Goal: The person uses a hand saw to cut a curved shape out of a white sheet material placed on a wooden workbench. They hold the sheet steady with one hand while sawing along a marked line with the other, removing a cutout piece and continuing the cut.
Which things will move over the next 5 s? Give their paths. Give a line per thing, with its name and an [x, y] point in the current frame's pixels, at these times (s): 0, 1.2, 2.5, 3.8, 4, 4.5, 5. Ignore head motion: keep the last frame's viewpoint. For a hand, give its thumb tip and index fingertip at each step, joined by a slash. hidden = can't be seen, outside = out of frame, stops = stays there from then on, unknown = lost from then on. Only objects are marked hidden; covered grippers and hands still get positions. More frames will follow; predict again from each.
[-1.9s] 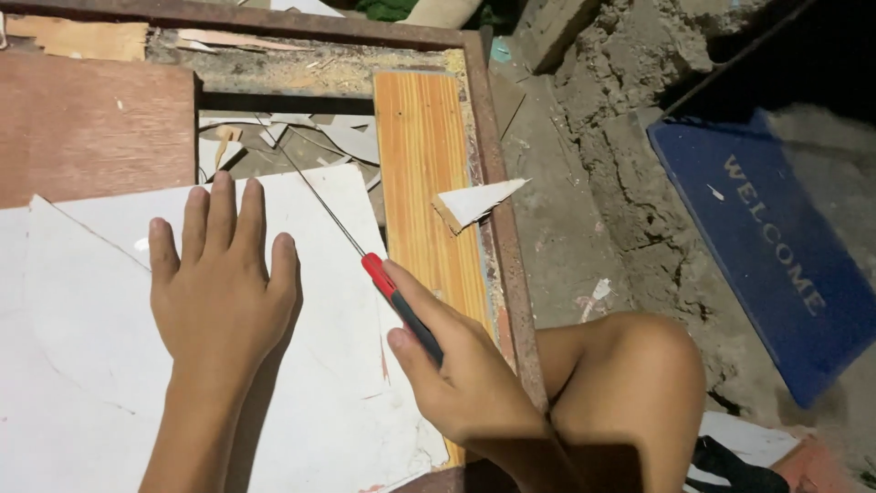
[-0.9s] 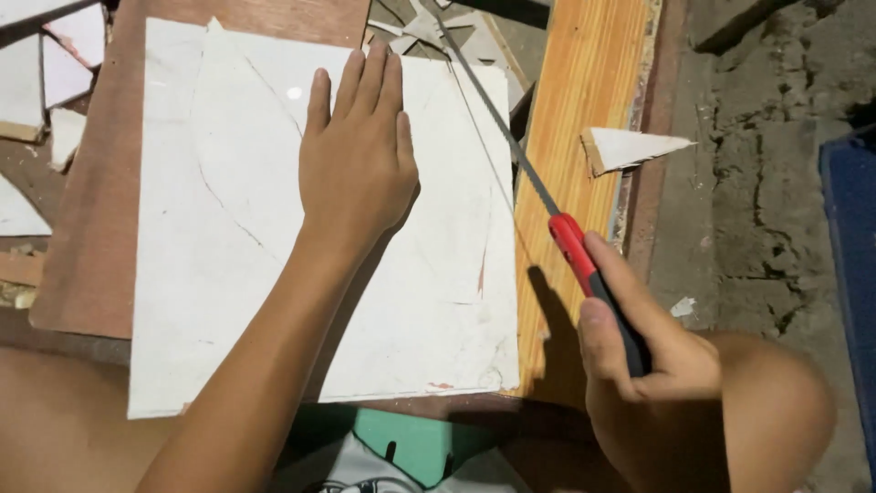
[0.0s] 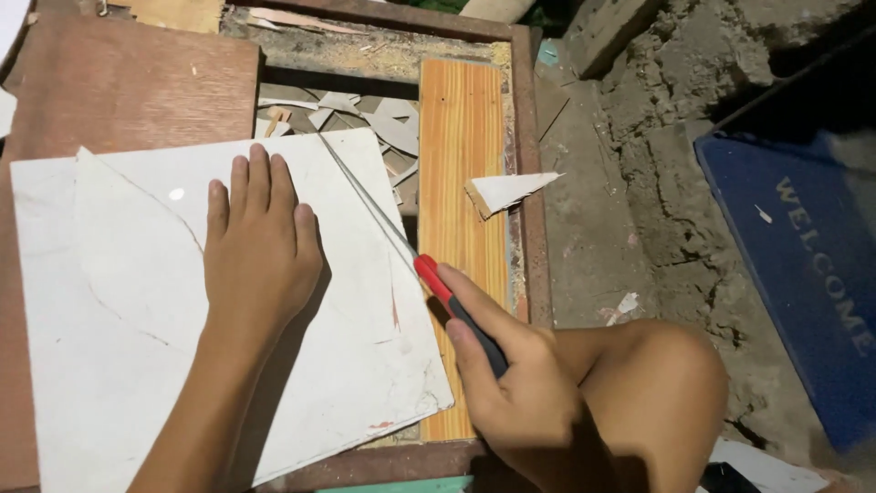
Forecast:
hand saw with red and black handle: [427, 268] [410, 260] [408, 250] [413, 235] [417, 264] [435, 271] [439, 267]
left hand: [300, 213]/[275, 159] [303, 215]/[275, 158] [309, 213]/[280, 158] [330, 227]/[312, 171] [326, 225]/[312, 171] [325, 230]/[309, 176] [456, 372]/[423, 282]
right hand: [456, 326]/[436, 266] [436, 314]/[424, 257] [434, 297]/[421, 247] [434, 291]/[430, 231] [451, 317]/[444, 261] [464, 324]/[459, 270] [468, 320]/[463, 267]

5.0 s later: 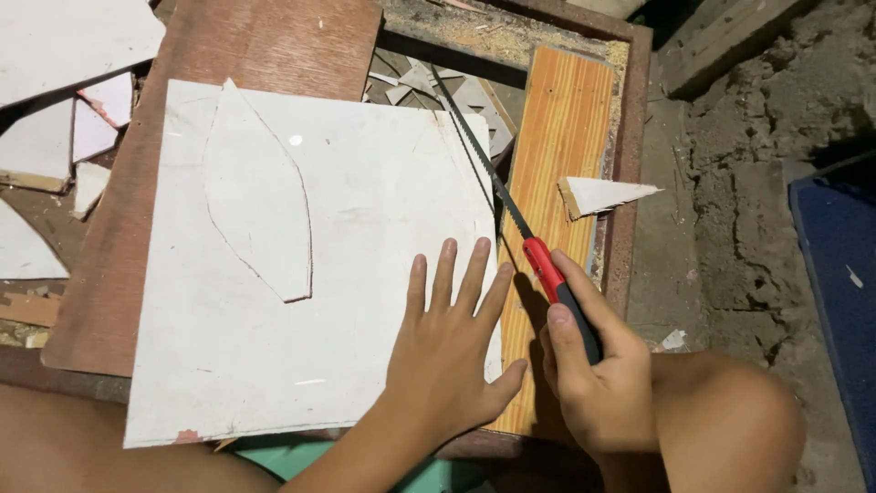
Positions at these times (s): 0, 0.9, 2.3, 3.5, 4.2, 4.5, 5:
hand saw with red and black handle: [535, 249] [537, 253] [511, 266] [481, 226] [480, 227] [486, 229] [497, 233]
large white marked sheet: [320, 266] [313, 259] [299, 244] [301, 244] stops
left hand: [523, 358]/[510, 262] [496, 336]/[498, 243] [406, 182]/[389, 122] [363, 131]/[365, 107] [389, 123]/[387, 107] [392, 120]/[387, 86] [390, 113]/[376, 103]
right hand: [558, 307]/[558, 254] [560, 312]/[560, 257] [551, 336]/[516, 298] [499, 283]/[497, 224] [498, 283]/[497, 225] [506, 286]/[499, 227] [520, 289]/[518, 232]

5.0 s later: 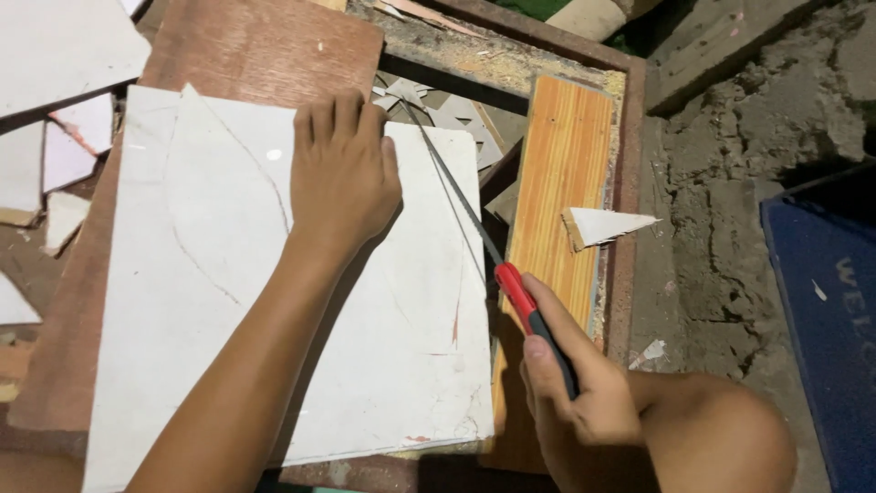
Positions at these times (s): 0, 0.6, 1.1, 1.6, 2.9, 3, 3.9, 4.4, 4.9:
hand saw with red and black handle: [506, 275] [497, 277] [497, 271] [487, 249] [496, 228] [504, 238] [489, 213] [506, 233] [515, 241]
large white marked sheet: [296, 285] [294, 288] [293, 278] [284, 282] [287, 277] [299, 284] [312, 289] [317, 286] [323, 282]
left hand: [390, 142]/[376, 131] [388, 138]/[376, 132] [382, 142]/[377, 128] [381, 144]/[371, 135] [393, 216]/[387, 154] [399, 217]/[398, 159] [401, 210]/[391, 161] [406, 212]/[400, 161] [405, 177]/[402, 119]
right hand: [533, 336]/[526, 272] [524, 342]/[523, 274] [517, 335]/[507, 266] [501, 308]/[488, 240] [515, 284]/[502, 224] [526, 294]/[513, 232] [510, 273]/[502, 215] [525, 297]/[519, 234] [523, 288]/[596, 213]

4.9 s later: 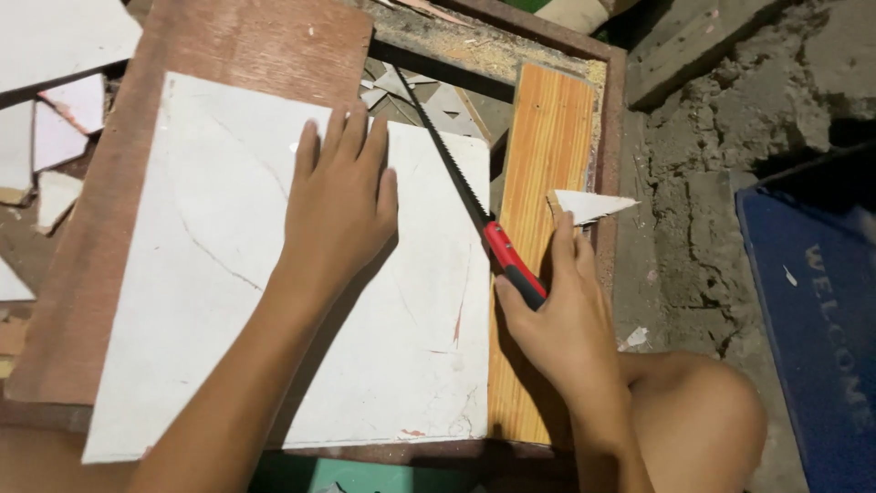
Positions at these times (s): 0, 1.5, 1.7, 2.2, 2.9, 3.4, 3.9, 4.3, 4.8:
hand saw with red and black handle: [493, 234] [500, 231] [497, 234] [510, 236] [513, 252] [529, 239] [542, 233] [495, 253] [495, 255]
large white marked sheet: [307, 277] [304, 283] [303, 286] [304, 286] [302, 292] [299, 290] [299, 296] [297, 296] [295, 291]
orange wood-grain plank: [541, 249] [519, 250] [519, 250] [519, 250] [518, 259] [517, 258] [505, 254] [509, 240] [509, 240]
left hand: [386, 174]/[382, 117] [373, 141]/[370, 120] [381, 156]/[381, 140] [403, 143]/[393, 143] [408, 148]/[393, 141] [407, 149]/[392, 141] [398, 148]/[384, 143] [396, 147]/[383, 127] [393, 147]/[385, 138]
right hand: [501, 279]/[569, 207] [522, 299]/[520, 256] [518, 303]/[521, 235] [530, 300]/[531, 252] [512, 270]/[519, 267] [521, 260]/[523, 260] [529, 259]/[529, 255] [505, 298]/[505, 247] [506, 301]/[505, 242]

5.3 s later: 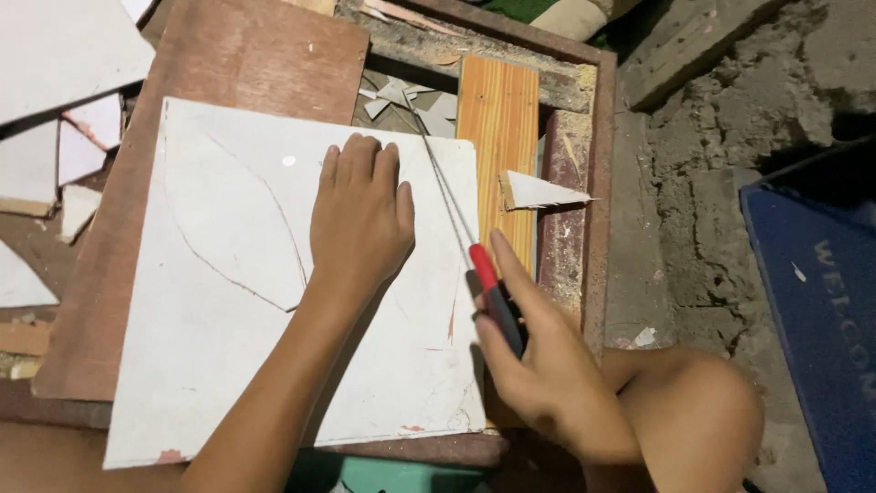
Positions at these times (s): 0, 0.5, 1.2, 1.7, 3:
hand saw with red and black handle: [479, 256] [484, 257] [487, 233] [478, 230] [475, 225]
left hand: [398, 187]/[390, 166] [387, 202]/[390, 188] [387, 214]/[389, 178] [398, 217]/[397, 179] [404, 224]/[400, 179]
right hand: [480, 320]/[493, 235] [501, 322]/[501, 260] [498, 294]/[489, 229] [489, 282]/[482, 224] [490, 271]/[483, 222]

